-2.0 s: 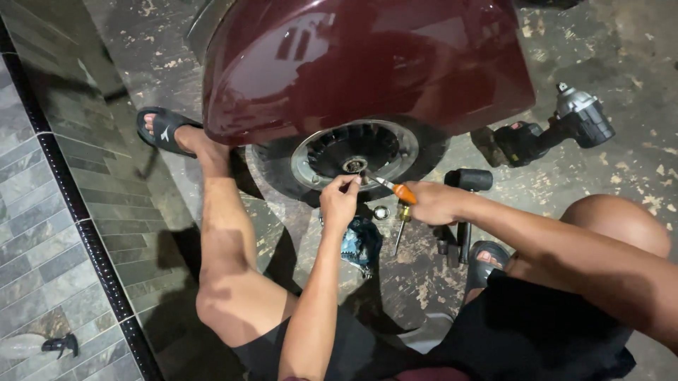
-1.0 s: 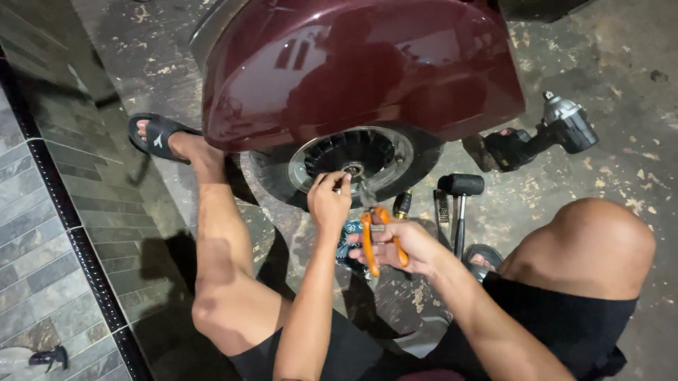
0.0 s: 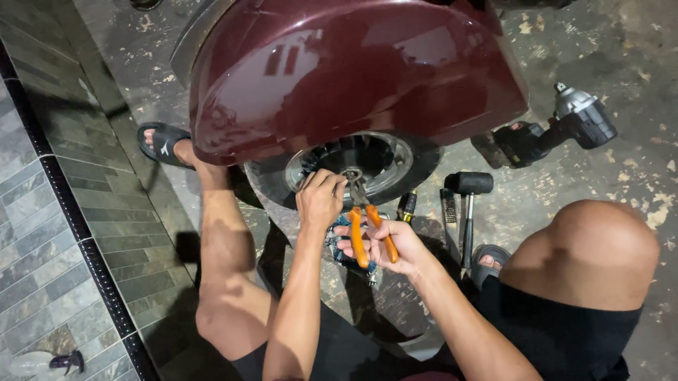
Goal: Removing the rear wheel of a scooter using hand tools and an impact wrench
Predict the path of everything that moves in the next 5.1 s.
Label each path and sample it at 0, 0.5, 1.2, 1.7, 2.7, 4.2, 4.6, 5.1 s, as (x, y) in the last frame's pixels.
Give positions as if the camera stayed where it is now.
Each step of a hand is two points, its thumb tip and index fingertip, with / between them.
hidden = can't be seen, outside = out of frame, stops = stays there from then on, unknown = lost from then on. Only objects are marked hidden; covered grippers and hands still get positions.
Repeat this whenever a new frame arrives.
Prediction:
right hand: (381, 234)/(353, 218) (376, 208)/(356, 216) (374, 236)/(373, 229) (380, 230)/(356, 222) (373, 210)/(351, 216) (369, 232)/(362, 225) (373, 219)/(352, 218) (371, 220)/(349, 219)

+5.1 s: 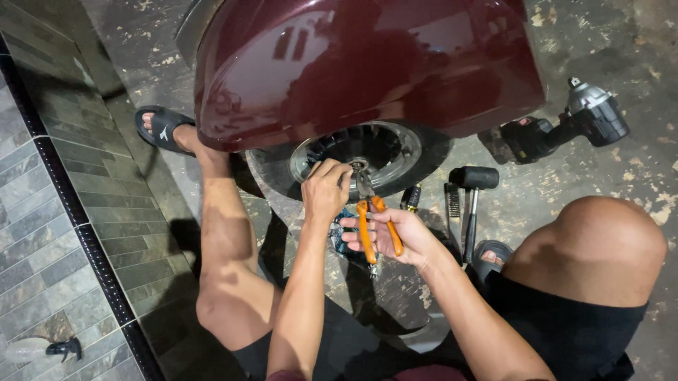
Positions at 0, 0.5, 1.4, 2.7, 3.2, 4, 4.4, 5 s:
orange-handled pliers: (373, 213) (374, 211) (376, 210) (382, 223) (378, 219) (372, 222) (372, 218) (371, 215)
small metal cotter pin: hidden hidden hidden (344, 183) (344, 182) (349, 172) stops
right hand: (380, 213)/(357, 211) (380, 213)/(360, 206) (377, 217)/(369, 200) (380, 238)/(378, 212) (381, 234)/(373, 208) (370, 241)/(366, 211) (367, 237)/(362, 206) (368, 233)/(363, 204)

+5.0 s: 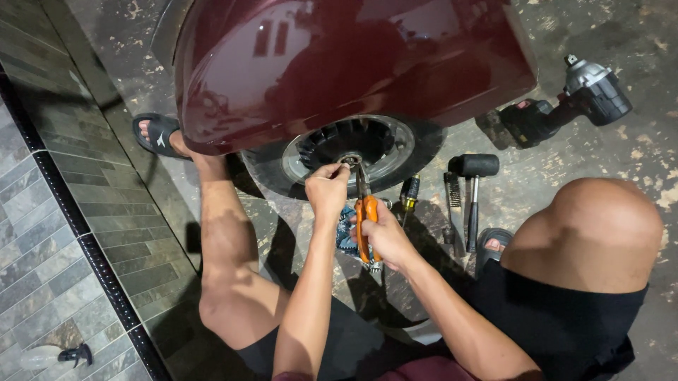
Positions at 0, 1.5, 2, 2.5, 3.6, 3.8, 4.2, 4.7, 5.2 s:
orange-handled pliers: (367, 212) (393, 222) (396, 224) (441, 225) (438, 191) (438, 188) (423, 209) stops
metal impact socket: (448, 236) (448, 236) (448, 236) hidden hidden hidden (437, 222) (410, 207) (480, 157)
blue patterned rag: (347, 233) (347, 233) (347, 233) (347, 233) (322, 222) (322, 240) stops
small metal cotter pin: (344, 167) (333, 184) (327, 184) (355, 203) hidden hidden hidden hidden hidden
left hand: (346, 165)/(340, 165) (343, 171)/(340, 169) (333, 169)/(332, 168) (363, 204)/(361, 203) (362, 215)/(360, 217) (366, 209)/(363, 211) (401, 215)/(396, 214) (416, 210)/(409, 198) (480, 158)/(473, 144)
right hand: (364, 230)/(359, 201) (375, 222)/(380, 206) (378, 228)/(384, 206) (421, 217)/(445, 210) (412, 204)/(436, 185) (416, 202)/(429, 190) (438, 228)/(448, 219) (413, 204)/(413, 210) (554, 190)/(561, 189)

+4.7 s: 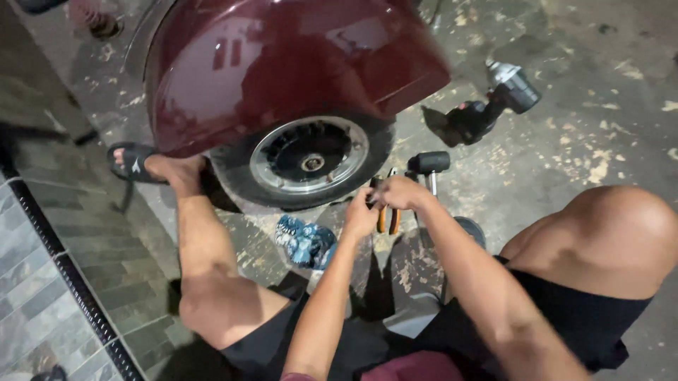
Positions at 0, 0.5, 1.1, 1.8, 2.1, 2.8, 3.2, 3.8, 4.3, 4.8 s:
cordless impact wrench: (496, 104) (496, 104) (504, 93) (442, 133) (376, 210) (336, 225) (353, 242) (365, 219) (369, 211) (376, 210)
metal impact socket: (374, 197) (429, 136) (451, 122) (366, 163) (296, 188) (277, 199) (296, 211) (298, 187) (302, 184) (306, 189)
left hand: (382, 201)/(374, 192) (427, 144)/(420, 135) (444, 134)/(436, 133) (349, 170)/(368, 167) (290, 185)/(308, 173) (282, 185)/(304, 195) (294, 190)/(304, 212) (292, 177)/(307, 171) (303, 186)/(310, 172) (304, 188)/(315, 173)
right hand: (378, 196)/(380, 203) (496, 165)/(502, 164) (475, 121)/(478, 112) (433, 184)/(422, 169) (378, 239)/(372, 234) (344, 241)/(344, 230) (335, 247)/(337, 221) (336, 234)/(344, 225) (344, 237)/(357, 252) (354, 237)/(370, 257)

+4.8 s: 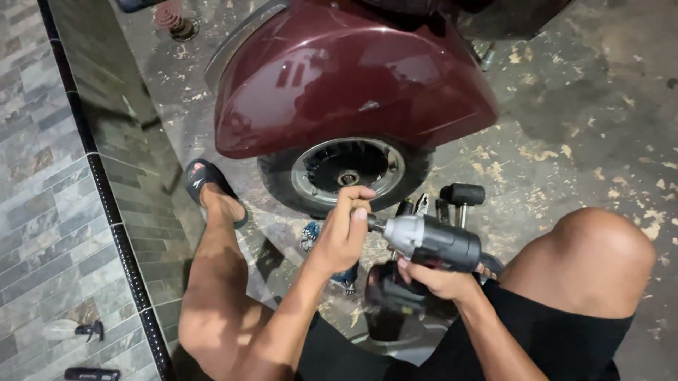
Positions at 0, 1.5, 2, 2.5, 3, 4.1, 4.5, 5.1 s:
cordless impact wrench: (429, 250) (409, 256) (397, 264) (398, 255) (373, 243) (367, 224) stops
metal impact socket: (370, 221) (348, 232) (339, 243) (340, 233) (354, 205) (358, 185) (357, 187) (362, 184)
blue patterned rag: (334, 262) (334, 262) (334, 262) (334, 262) (334, 262) (334, 262) (337, 264) (305, 249)
left hand: (360, 210)/(371, 197) (322, 180)/(382, 193) (304, 175)/(365, 173) (292, 168)/(345, 165) (346, 187)/(357, 208) (336, 208)/(336, 216) (314, 260)/(314, 264) (293, 221)/(292, 215)
right hand: (397, 263)/(409, 285) (387, 260)/(401, 281) (376, 263)/(384, 265) (378, 270)/(380, 263) (373, 267)/(379, 215) (353, 233)/(353, 232) (348, 227)/(350, 226) (358, 237)/(361, 234)

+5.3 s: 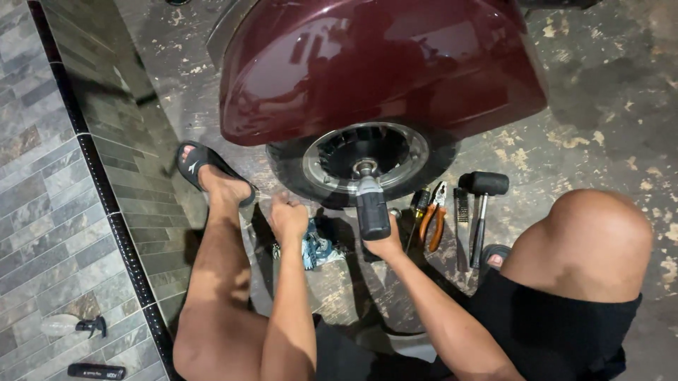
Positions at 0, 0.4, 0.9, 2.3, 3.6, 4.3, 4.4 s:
cordless impact wrench: (372, 211) (374, 214) (368, 246) (382, 254) (380, 259) (386, 256) (386, 256)
metal impact socket: (366, 170) (363, 173) (353, 205) (378, 206) (376, 213) (381, 212) (381, 212)
metal axle nut: (357, 173) (357, 173) (357, 173) (368, 179) (366, 194) hidden hidden
left hand: (292, 202)/(286, 194) (296, 199)/(286, 194) (345, 189)/(348, 191) (363, 168)/(368, 176) (356, 177)/(366, 187) (308, 210)/(298, 217) (308, 206)/(299, 214)
right hand: (361, 226)/(363, 222) (359, 223)/(371, 196) (356, 261)/(365, 234) (387, 238)/(386, 246) (388, 239)/(387, 250) (418, 241)/(412, 221) (427, 218)/(422, 204)

